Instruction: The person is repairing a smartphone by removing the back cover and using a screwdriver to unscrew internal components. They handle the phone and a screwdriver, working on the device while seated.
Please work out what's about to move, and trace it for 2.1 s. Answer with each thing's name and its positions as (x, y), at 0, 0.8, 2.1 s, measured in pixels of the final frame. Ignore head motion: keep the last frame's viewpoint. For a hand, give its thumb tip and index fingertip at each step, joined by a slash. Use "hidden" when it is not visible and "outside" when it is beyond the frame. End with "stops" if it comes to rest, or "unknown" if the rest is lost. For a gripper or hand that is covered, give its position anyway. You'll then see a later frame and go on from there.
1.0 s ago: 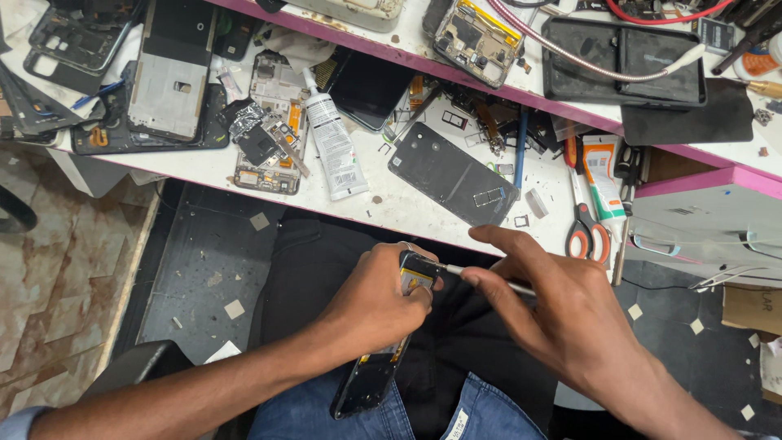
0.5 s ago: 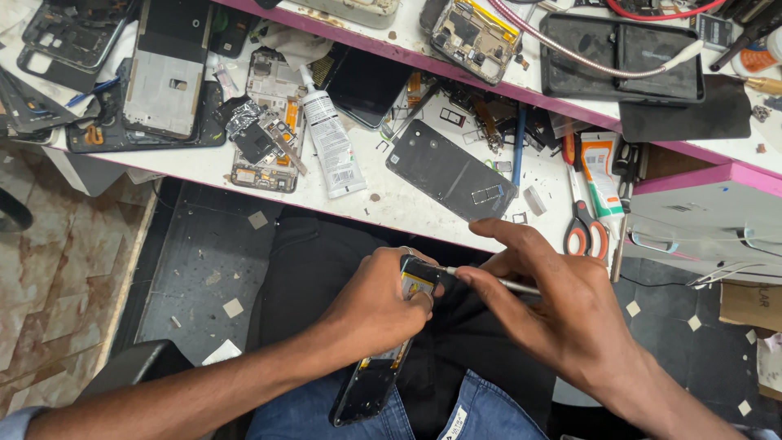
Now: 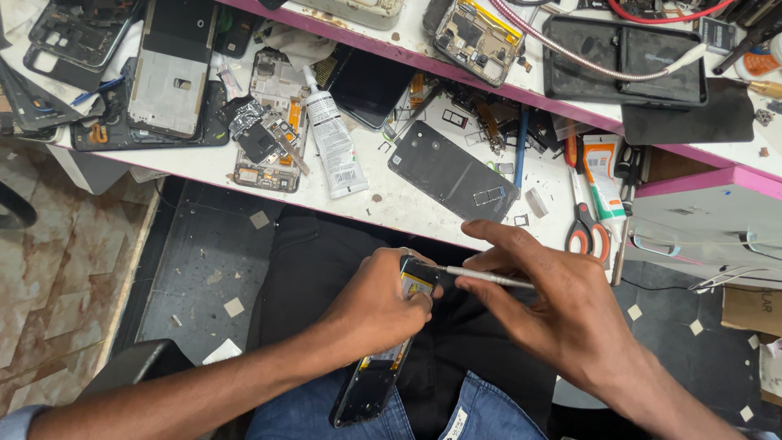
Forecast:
thin silver screwdriver: (486, 276) hidden (481, 229)
right hand: (474, 288)/(473, 226) (501, 232)/(512, 234) (520, 255)/(482, 224)

